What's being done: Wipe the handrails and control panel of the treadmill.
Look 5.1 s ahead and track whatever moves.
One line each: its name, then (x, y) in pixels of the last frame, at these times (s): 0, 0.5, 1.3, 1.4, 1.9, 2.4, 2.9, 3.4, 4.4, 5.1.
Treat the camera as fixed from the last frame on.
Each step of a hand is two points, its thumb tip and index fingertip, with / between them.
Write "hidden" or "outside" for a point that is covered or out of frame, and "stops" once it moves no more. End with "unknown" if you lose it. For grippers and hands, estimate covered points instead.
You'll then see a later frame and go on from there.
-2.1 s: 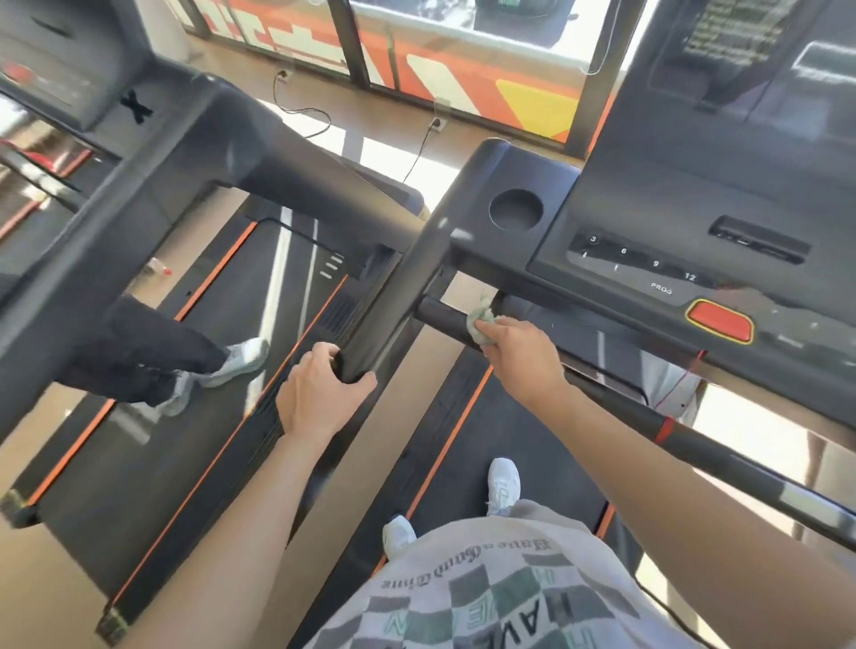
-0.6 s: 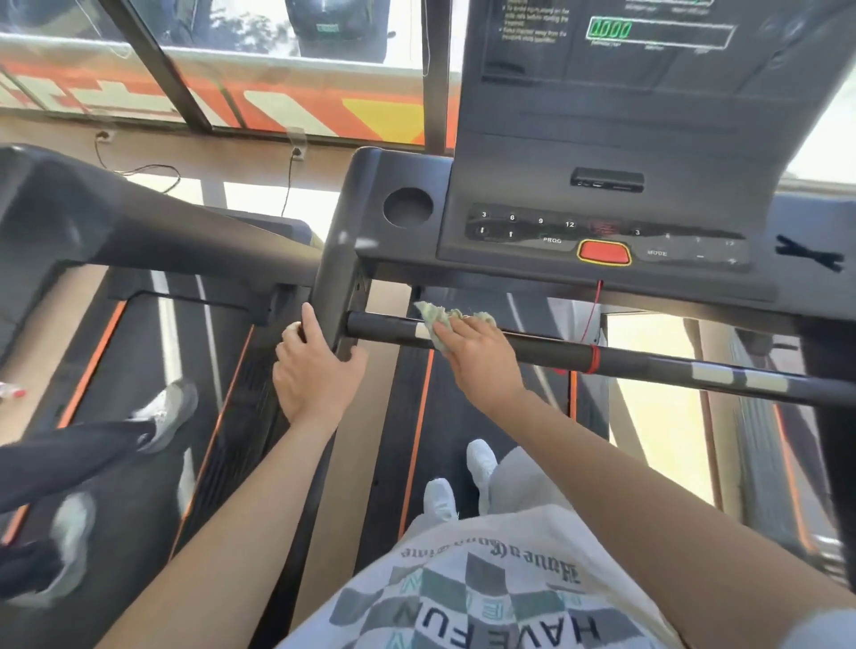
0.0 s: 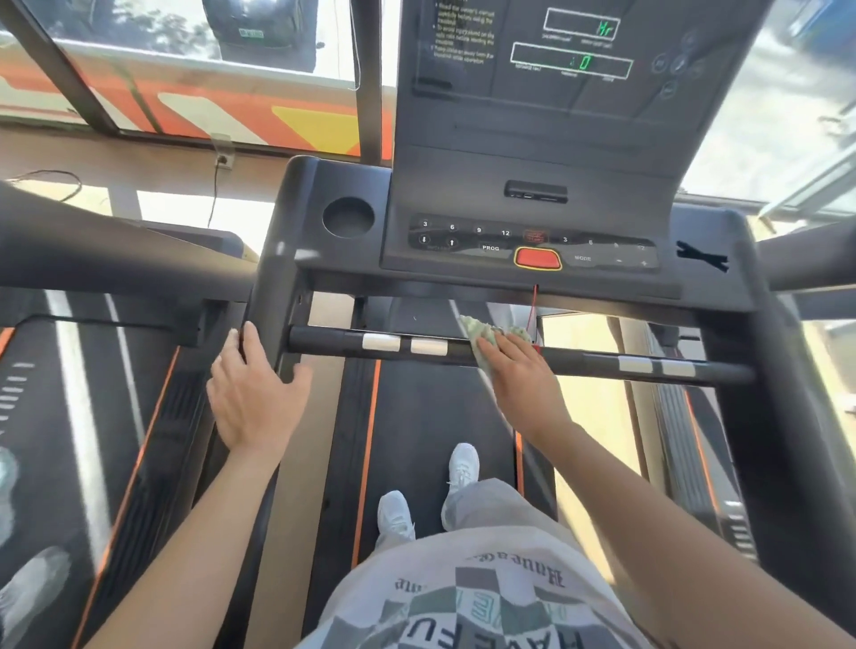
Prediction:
green and white striped rag: (484, 335) (464, 346) (364, 328) (371, 332) (392, 345) (380, 376) (489, 388) (461, 329) (580, 364) (613, 350)
left hand: (299, 365)/(246, 329) (459, 354)/(459, 315) (349, 328)/(345, 329) (355, 329)/(359, 315) (385, 363)/(388, 350) (359, 366)/(366, 357) (471, 372)/(479, 365) (464, 345)/(461, 328) (586, 350)/(582, 341) (584, 368)/(585, 353)
right hand: (501, 373)/(485, 341) (480, 362)/(476, 296) (491, 362)/(491, 349) (491, 363)/(492, 350) (496, 367)/(492, 345) (498, 367)/(493, 343) (540, 378)/(530, 348) (554, 382)/(554, 354) (577, 380)/(595, 332) (614, 370)/(611, 350)

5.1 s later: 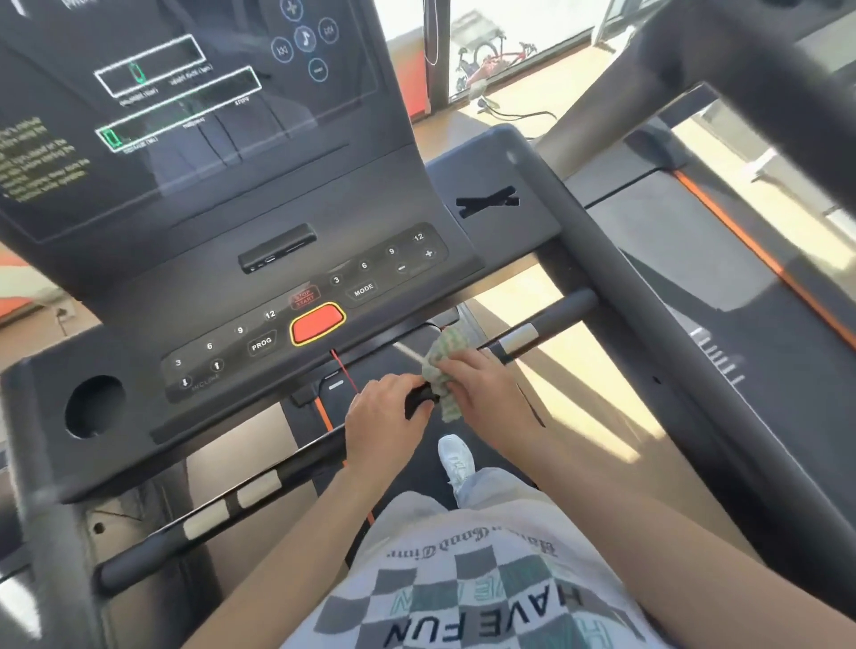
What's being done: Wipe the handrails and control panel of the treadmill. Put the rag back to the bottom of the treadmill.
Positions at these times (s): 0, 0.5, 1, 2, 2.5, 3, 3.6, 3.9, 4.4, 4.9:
green and white striped rag: (445, 364) (577, 405) (693, 384) (847, 630) outside outside outside outside outside outside
left hand: (427, 401)/(422, 382) (432, 405)/(431, 383) (503, 365)/(532, 332) (755, 527)/(789, 474) outside outside outside outside outside outside
right hand: (456, 383)/(443, 366) (596, 404)/(586, 401) (725, 406)/(710, 397) (848, 647)/outside outside outside outside outside outside outside

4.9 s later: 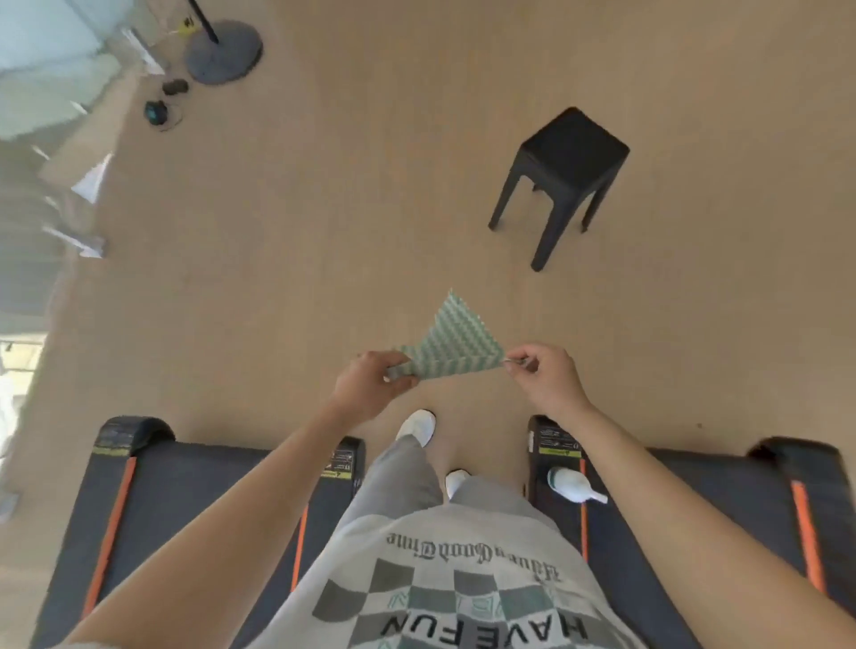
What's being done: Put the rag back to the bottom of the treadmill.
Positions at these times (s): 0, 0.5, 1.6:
green and white striped rag: (452, 345) (560, 424) (600, 492)
left hand: (418, 379)/(410, 382) (533, 388)/(543, 391) (590, 446)/(597, 453)
right hand: (507, 368)/(506, 363) (613, 449)/(611, 442) (639, 520)/(643, 515)

